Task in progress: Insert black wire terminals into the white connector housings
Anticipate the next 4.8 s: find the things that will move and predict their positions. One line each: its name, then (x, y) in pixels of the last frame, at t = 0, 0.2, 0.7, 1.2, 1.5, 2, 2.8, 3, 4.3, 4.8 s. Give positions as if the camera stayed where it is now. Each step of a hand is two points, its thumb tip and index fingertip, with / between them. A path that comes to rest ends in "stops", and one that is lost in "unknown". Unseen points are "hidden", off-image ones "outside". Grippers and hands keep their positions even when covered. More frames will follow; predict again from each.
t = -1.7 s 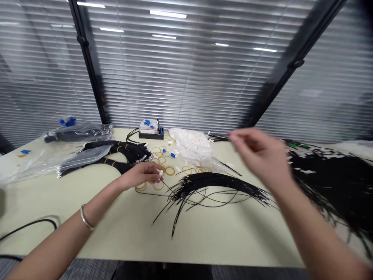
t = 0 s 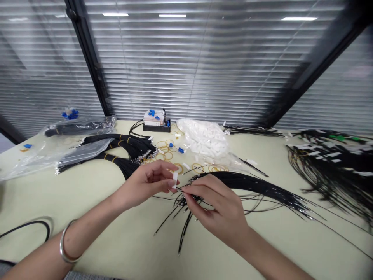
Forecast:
white connector housing: (175, 180) (174, 180) (175, 178) (170, 172) (172, 179) (176, 187) (176, 189) (177, 190) (181, 192) (182, 193)
black wire with terminals: (180, 190) (180, 188) (186, 180) (181, 169) (185, 175) (185, 181) hidden hidden hidden hidden
black wire with terminals: hidden hidden hidden (255, 179) (185, 187) (185, 186) (190, 186) (189, 188) stops
left hand: (175, 182)/(178, 172) (175, 182)/(180, 172) (177, 183)/(175, 187) (173, 174)/(174, 180) (176, 178)/(176, 178) (180, 187)/(178, 189) (181, 189)/(178, 192) (182, 189)/(177, 192) (184, 195)/(183, 193) (185, 196)/(183, 196)
right hand: (190, 194)/(184, 193) (191, 191)/(185, 190) (200, 183)/(192, 179) (242, 187)/(233, 176) (197, 191)/(190, 186) (192, 190)/(189, 186) (197, 189)/(196, 193) (196, 190)/(197, 195) (198, 194)/(194, 195) (196, 195)/(193, 196)

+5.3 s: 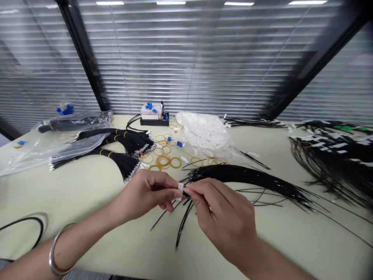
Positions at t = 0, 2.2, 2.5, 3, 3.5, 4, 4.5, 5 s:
white connector housing: (181, 189) (163, 167) (167, 175) (172, 181) (173, 181) (175, 184) stops
black wire with terminals: (185, 187) (189, 152) hidden hidden hidden hidden hidden hidden
black wire with terminals: hidden hidden (177, 172) (184, 181) (183, 185) (183, 183) (182, 179) (184, 183)
left hand: (183, 193)/(181, 196) (167, 168)/(165, 172) (171, 175)/(170, 178) (176, 180)/(174, 183) (176, 181)/(175, 183) (179, 186)/(176, 187) stops

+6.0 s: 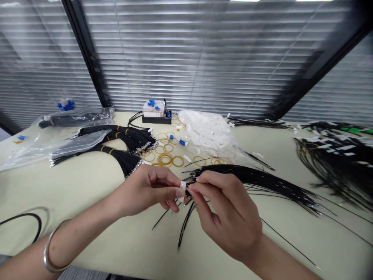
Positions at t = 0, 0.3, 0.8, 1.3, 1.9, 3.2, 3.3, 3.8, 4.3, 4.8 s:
white connector housing: (182, 190) (179, 183) (180, 181) (166, 165) (166, 163) (167, 163) (171, 166) (177, 173) stops
black wire with terminals: (188, 187) (184, 182) (186, 178) (180, 175) (181, 171) hidden hidden hidden hidden hidden
black wire with terminals: hidden hidden hidden hidden hidden (217, 140) (185, 166) (185, 179) stops
left hand: (188, 193)/(184, 194) (186, 186)/(180, 187) (181, 187)/(185, 178) (172, 166)/(170, 163) (171, 170)/(171, 157) (170, 169)/(172, 155) (173, 173)/(176, 159) (178, 184)/(184, 166) stops
right hand: (195, 188)/(193, 189) (192, 183)/(190, 179) (193, 179)/(187, 179) (200, 176)/(196, 171) (193, 194)/(195, 200) (233, 150)/(223, 146) (198, 170)/(192, 168) (196, 183)/(192, 183) (197, 184)/(192, 185) (195, 185)/(190, 186)

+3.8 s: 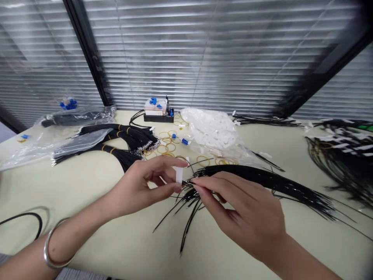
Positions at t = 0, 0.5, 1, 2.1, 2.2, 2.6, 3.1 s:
white connector housing: (179, 175) (180, 177) (179, 176) (179, 180) (179, 180) (180, 181) (180, 183)
right hand: (200, 186)/(195, 185) (201, 187)/(196, 188) (199, 188)/(194, 189) (199, 192)/(194, 188) (198, 192)/(193, 189) (199, 194)/(194, 189) (197, 196)/(191, 191)

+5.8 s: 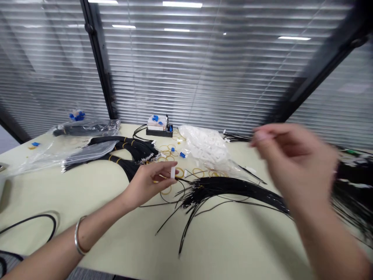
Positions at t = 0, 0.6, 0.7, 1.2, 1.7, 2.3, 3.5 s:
white connector housing: (173, 173) (181, 183) (181, 183) (181, 184) (183, 185) (182, 185) (179, 181)
left hand: (176, 180)/(177, 164) (181, 191)/(187, 172) (181, 192)/(187, 173) (182, 195)/(187, 175) (183, 196)/(188, 177) (183, 196)/(190, 176) (180, 190)/(183, 173)

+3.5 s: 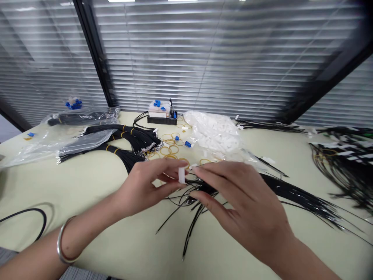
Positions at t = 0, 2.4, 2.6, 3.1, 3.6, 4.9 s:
white connector housing: (182, 175) (177, 168) (183, 177) (185, 181) stops
black wire with terminals: hidden (247, 153) (196, 179) (194, 185) stops
left hand: (182, 187)/(187, 166) (178, 176)/(183, 157) (183, 187)/(191, 166) (186, 194)/(194, 172) stops
right hand: (201, 191)/(196, 178) (245, 168)/(240, 164) (209, 184)/(201, 183) (208, 189)/(202, 191) (207, 186)/(200, 190) (205, 191)/(199, 191)

